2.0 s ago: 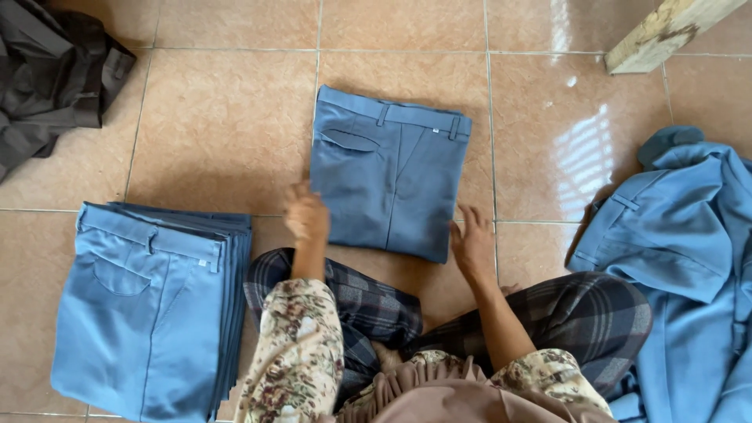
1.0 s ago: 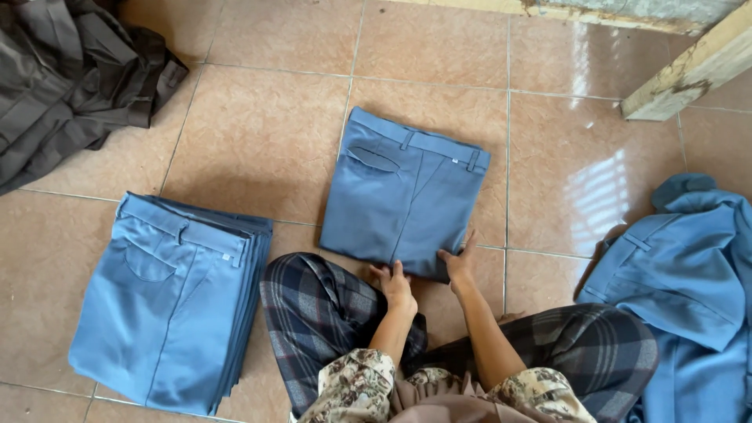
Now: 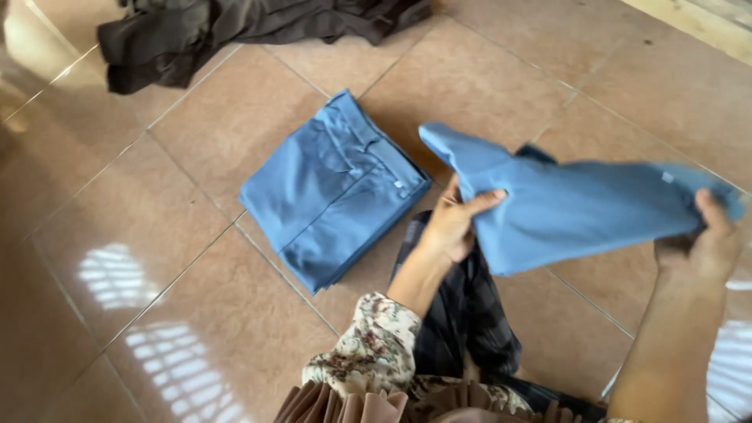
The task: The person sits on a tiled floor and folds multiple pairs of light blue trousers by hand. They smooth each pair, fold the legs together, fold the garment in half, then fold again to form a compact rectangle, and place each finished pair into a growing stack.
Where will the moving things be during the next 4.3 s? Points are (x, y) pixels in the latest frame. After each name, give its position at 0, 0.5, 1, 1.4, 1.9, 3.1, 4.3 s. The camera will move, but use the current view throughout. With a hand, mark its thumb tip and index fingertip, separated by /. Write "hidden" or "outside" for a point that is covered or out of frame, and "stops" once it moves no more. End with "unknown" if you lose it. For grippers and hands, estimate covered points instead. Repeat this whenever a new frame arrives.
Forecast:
light blue trousers with pocket flap: (576, 206) (314, 178) (333, 194) (332, 192) (334, 191) (353, 175) (353, 175)
left hand: (500, 199)/(482, 171) (280, 230)/(256, 235) (299, 265)/(267, 256) (304, 263)/(275, 261) (293, 256)/(263, 248) (426, 178)/(399, 149) outside
right hand: (692, 192)/(706, 184) (409, 161)/(423, 159) (431, 190)/(444, 188) (433, 171)/(445, 172) (433, 186)/(434, 174) (454, 181)/(468, 155) outside

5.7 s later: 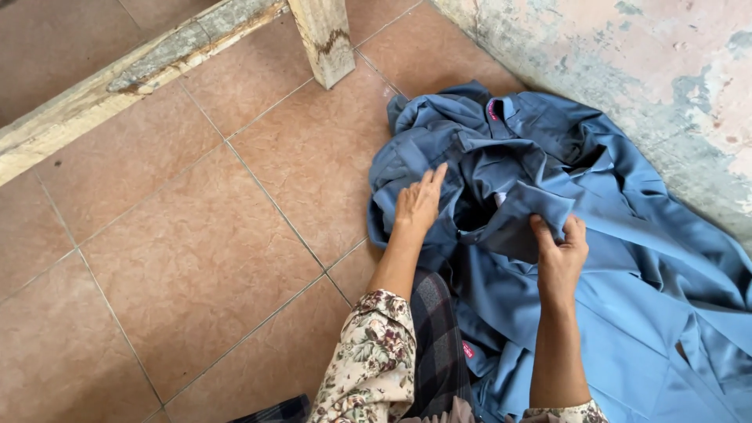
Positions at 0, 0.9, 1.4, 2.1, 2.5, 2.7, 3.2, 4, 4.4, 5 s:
light blue trousers: (611, 258) (458, 214) (445, 233) (380, 238) (328, 257) (282, 274) (269, 290) (266, 294) (264, 295) (211, 308)
left hand: (430, 198)/(445, 167) (275, 258)/(281, 260) (271, 218)/(266, 222) (233, 297)/(243, 310) (148, 320)/(165, 321) (73, 396)/(92, 397) (161, 389)/(182, 389) (194, 363)/(221, 368) (176, 364)/(198, 358) outside
right hand: (538, 216)/(547, 216) (307, 249)/(296, 236) (332, 174)/(336, 161) (280, 325)/(261, 310) (293, 352)/(269, 322) (270, 358)/(242, 337) (208, 382)/(209, 357) (241, 319)/(244, 316) (278, 363)/(259, 342) (244, 360)/(216, 340)

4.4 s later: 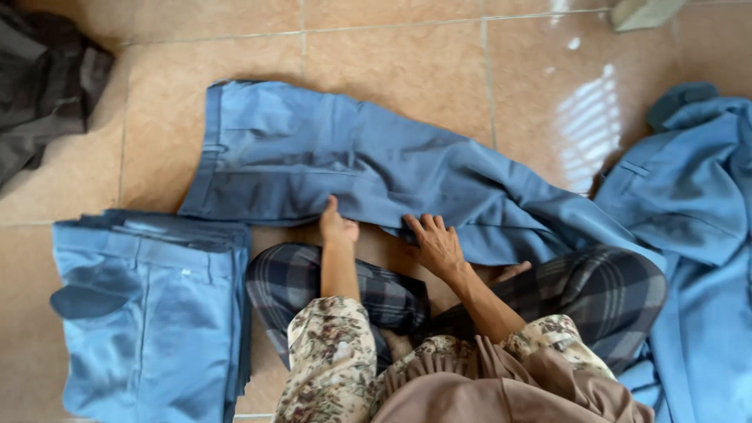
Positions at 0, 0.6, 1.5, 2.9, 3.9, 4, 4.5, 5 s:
light blue trousers: (423, 182) (363, 162) (346, 163) (364, 178) (369, 171) stops
left hand: (330, 188)/(336, 195) (182, 169)/(204, 177) (340, 190)/(337, 177) (336, 232)/(339, 230) (354, 231)/(345, 203) (352, 230)/(348, 204) (422, 195)/(422, 178) (367, 128)/(355, 107)
right hand: (411, 245)/(409, 218) (385, 223)/(374, 192) (489, 134)/(497, 141) (532, 195)/(539, 188) (527, 163)/(551, 168) (528, 182)/(551, 187) (481, 175)/(490, 152) (484, 169)/(495, 150)

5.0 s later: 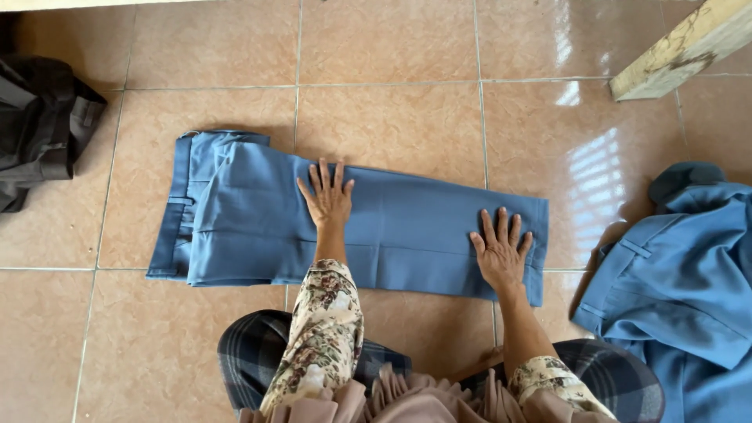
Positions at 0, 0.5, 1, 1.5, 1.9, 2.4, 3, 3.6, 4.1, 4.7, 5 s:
light blue trousers: (353, 223) (353, 223) (353, 223) (353, 223) (346, 219) (385, 270) (448, 256) (357, 231) (346, 235) stops
left hand: (356, 182)/(344, 160) (408, 233)/(407, 211) (435, 255)/(430, 228) (368, 254)/(354, 232) (369, 260)/(356, 239) (405, 284)/(397, 257) (500, 286)/(498, 273) (371, 252)/(358, 238) (387, 259)/(374, 236) (380, 257)/(369, 233) (371, 255)/(359, 234)
right hand: (473, 233)/(485, 213) (476, 234)/(489, 212) (454, 242)/(462, 219) (511, 241)/(536, 228) (505, 257)/(534, 254) (613, 247)/(617, 219) (646, 250)/(652, 239) (445, 270)/(449, 241) (445, 250)/(452, 231) (465, 246)/(481, 226) (488, 236)/(500, 217)

